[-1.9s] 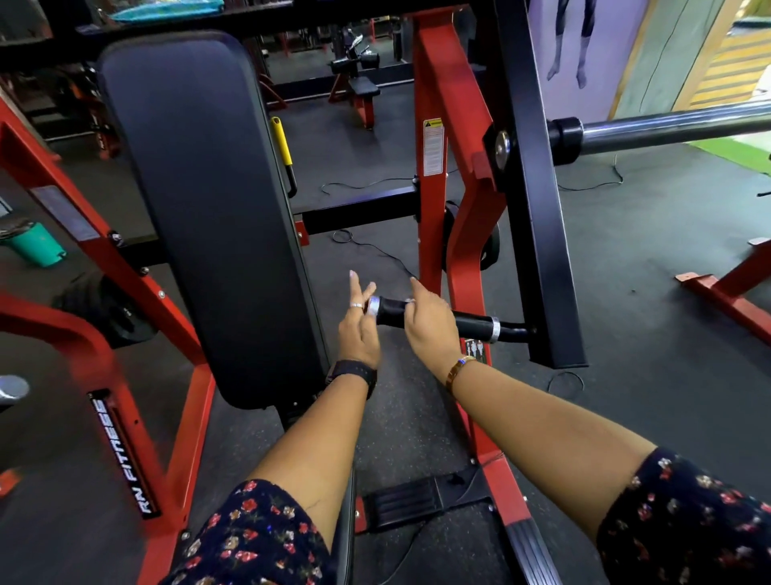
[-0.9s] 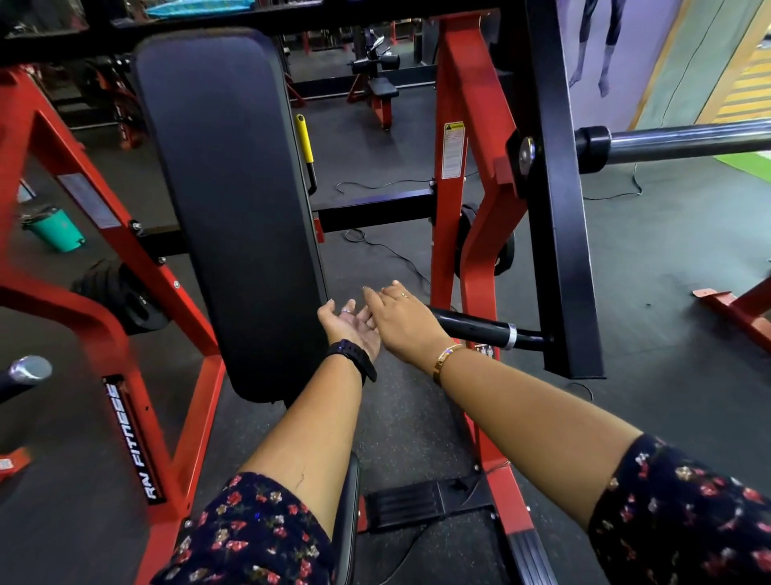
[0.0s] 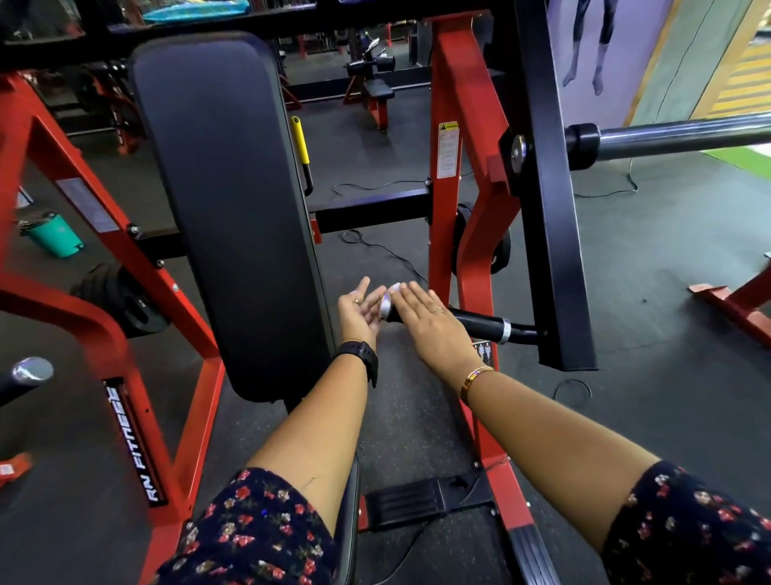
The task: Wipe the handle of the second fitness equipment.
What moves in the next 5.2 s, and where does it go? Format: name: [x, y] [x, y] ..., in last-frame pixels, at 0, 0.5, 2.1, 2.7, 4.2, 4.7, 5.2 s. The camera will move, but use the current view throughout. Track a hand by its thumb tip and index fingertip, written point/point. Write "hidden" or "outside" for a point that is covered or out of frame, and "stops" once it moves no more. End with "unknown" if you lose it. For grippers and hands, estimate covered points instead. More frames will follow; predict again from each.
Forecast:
folded white wipe: [395, 288] [432, 319] [511, 328] [414, 301] [454, 304] [401, 291] [378, 286]
left hand: [357, 295]/[372, 283] [399, 334]/[405, 282] [395, 361]/[408, 297] [398, 338]/[389, 279] [388, 349]/[393, 281] [387, 302]/[388, 277] [354, 289]/[371, 277]
right hand: [423, 318]/[396, 288] [448, 338]/[431, 315] [496, 338]/[519, 322] [430, 347]/[418, 297] [480, 333]/[460, 307] [416, 327]/[402, 291] [395, 321]/[379, 290]

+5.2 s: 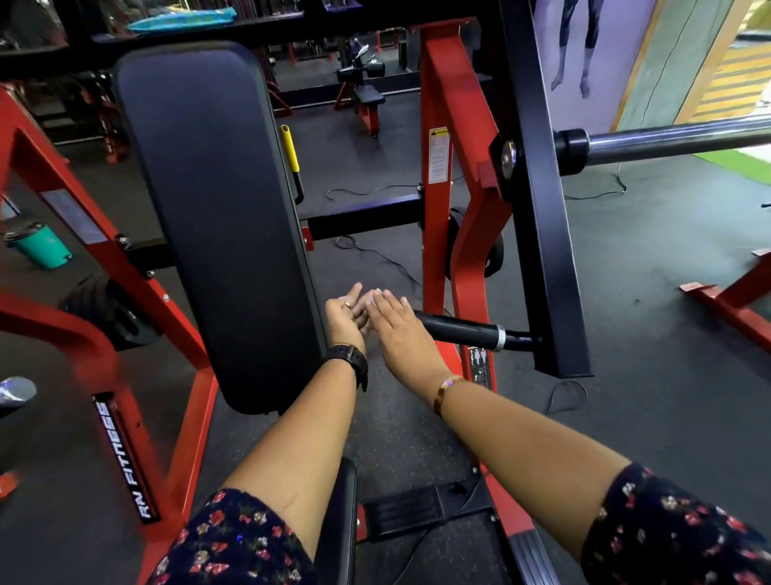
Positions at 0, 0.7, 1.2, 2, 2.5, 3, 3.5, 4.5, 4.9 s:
folded white wipe: [370, 296] [448, 310] [418, 307] [463, 314] [481, 324] [501, 336] [523, 349] outside outside
left hand: [346, 299]/[363, 286] [395, 338]/[383, 278] [394, 344]/[381, 286] [404, 348]/[395, 287] [411, 366]/[418, 295] [415, 365]/[415, 297] [489, 338]/[478, 299] outside outside
right hand: [388, 331]/[372, 300] [477, 353]/[455, 311] [440, 350]/[422, 304] [488, 370]/[462, 324] [495, 341]/[488, 303] [503, 333]/[493, 305] [531, 348]/[521, 332] outside outside

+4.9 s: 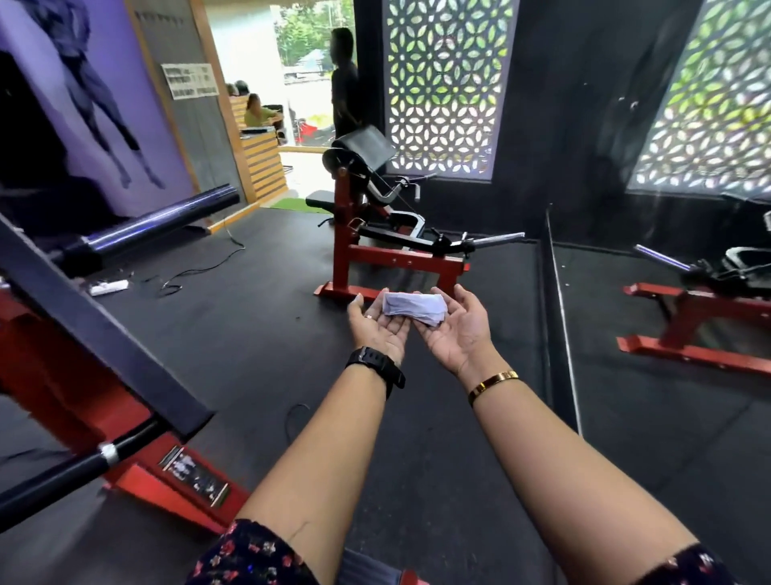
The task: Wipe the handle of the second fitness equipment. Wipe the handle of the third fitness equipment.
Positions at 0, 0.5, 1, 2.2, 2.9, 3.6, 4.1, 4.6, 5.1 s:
folded white wipe: [414, 308] [475, 241] [467, 220] [343, 178] [250, 176] [152, 174] [70, 184] outside outside
left hand: [368, 292]/[393, 292] [439, 232]/[458, 229] [438, 213]/[454, 210] [325, 179]/[334, 175] [234, 178]/[242, 174] [137, 176]/[145, 173] [54, 186]/[62, 183] outside outside
right hand: [449, 286]/[427, 291] [498, 224]/[483, 228] [481, 206]/[474, 210] [346, 172]/[346, 172] [250, 172]/[250, 172] [153, 171]/[152, 171] [69, 180]/[68, 180] outside outside

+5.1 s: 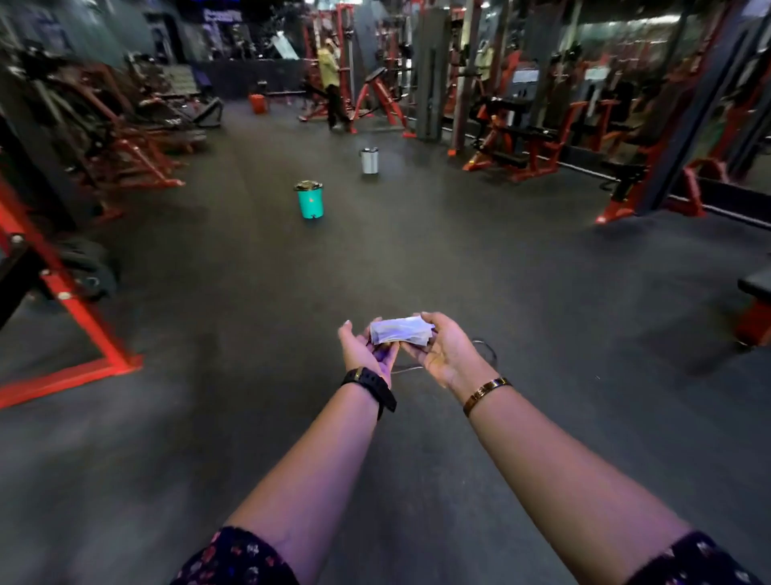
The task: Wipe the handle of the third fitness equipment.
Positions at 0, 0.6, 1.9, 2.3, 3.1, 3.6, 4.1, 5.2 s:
folded white wipe: [401, 330] [281, 234] [223, 151] [203, 137] [173, 118] [136, 117] [94, 117] [12, 114]
left hand: [356, 320]/[387, 321] [247, 230]/[269, 227] [204, 149]/[217, 147] [186, 137]/[197, 136] [159, 117]/[167, 118] [122, 117]/[130, 116] [81, 116]/[88, 116] [7, 116]/[5, 117]
right hand: [419, 319]/[412, 320] [291, 226]/[285, 224] [229, 147]/[224, 146] [208, 133]/[204, 132] [176, 114]/[173, 114] [138, 113]/[135, 113] [96, 113]/[93, 113] [12, 114]/[10, 111]

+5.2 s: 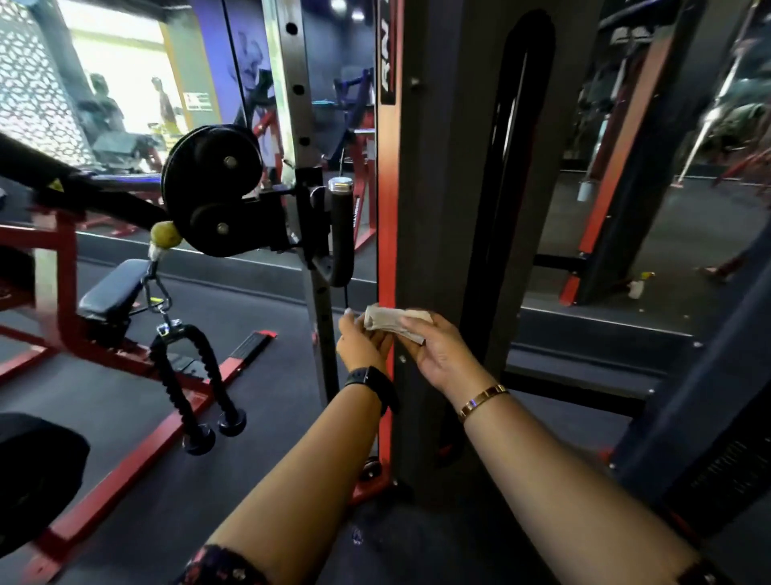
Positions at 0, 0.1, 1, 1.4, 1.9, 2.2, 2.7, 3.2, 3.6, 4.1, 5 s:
folded white wipe: [396, 321] [384, 314] [350, 187] [350, 211] [359, 210] [352, 212] [340, 215] [328, 218] [330, 231] [337, 229] [323, 222]
left hand: [355, 312]/[381, 311] [348, 304]/[371, 299] [337, 199]/[343, 144] [343, 202]/[364, 154] [341, 203]/[370, 154] [335, 204]/[364, 151] [317, 232]/[359, 164] [323, 239]/[361, 178] [325, 236]/[359, 177] [322, 242]/[357, 183] [325, 219]/[356, 187]
right hand: [398, 320]/[405, 312] [389, 312]/[395, 305] [351, 190]/[341, 166] [348, 200]/[343, 177] [358, 203]/[357, 171] [348, 216]/[339, 183] [350, 222]/[330, 193] [349, 247]/[323, 224] [353, 260]/[325, 237] [360, 259]/[331, 231] [328, 253]/[319, 231]

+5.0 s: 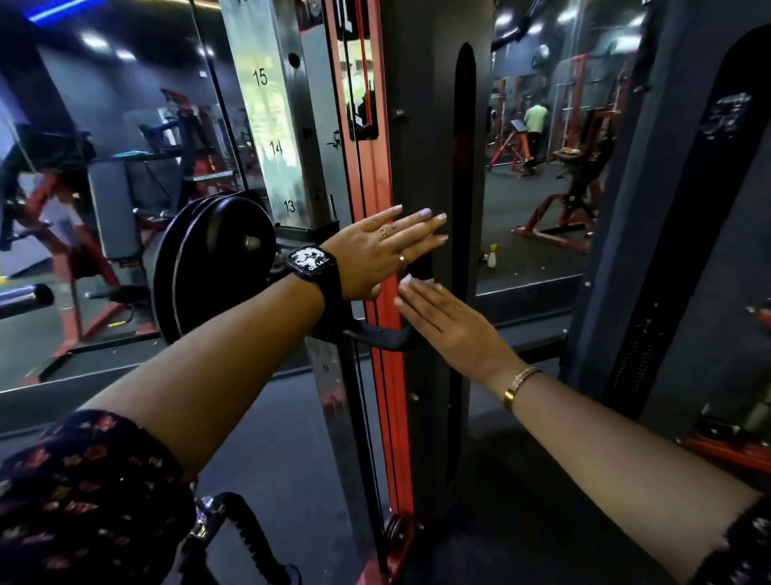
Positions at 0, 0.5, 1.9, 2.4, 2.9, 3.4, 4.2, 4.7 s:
folded white wipe: [410, 281] hidden hidden hidden hidden [375, 319] hidden hidden
left hand: [379, 278]/[441, 232] [387, 260]/[440, 232] [383, 272]/[435, 259] [390, 275]/[435, 261] [387, 273]/[433, 260] [374, 285]/[414, 254] [342, 272]/[363, 230] [346, 284]/[362, 234]
right hand: [437, 315]/[401, 293] [412, 329]/[392, 295] [409, 343]/[403, 307] [396, 342]/[391, 301] [392, 364]/[390, 325] [388, 358]/[386, 325] [373, 351]/[374, 320] [358, 354]/[357, 323]

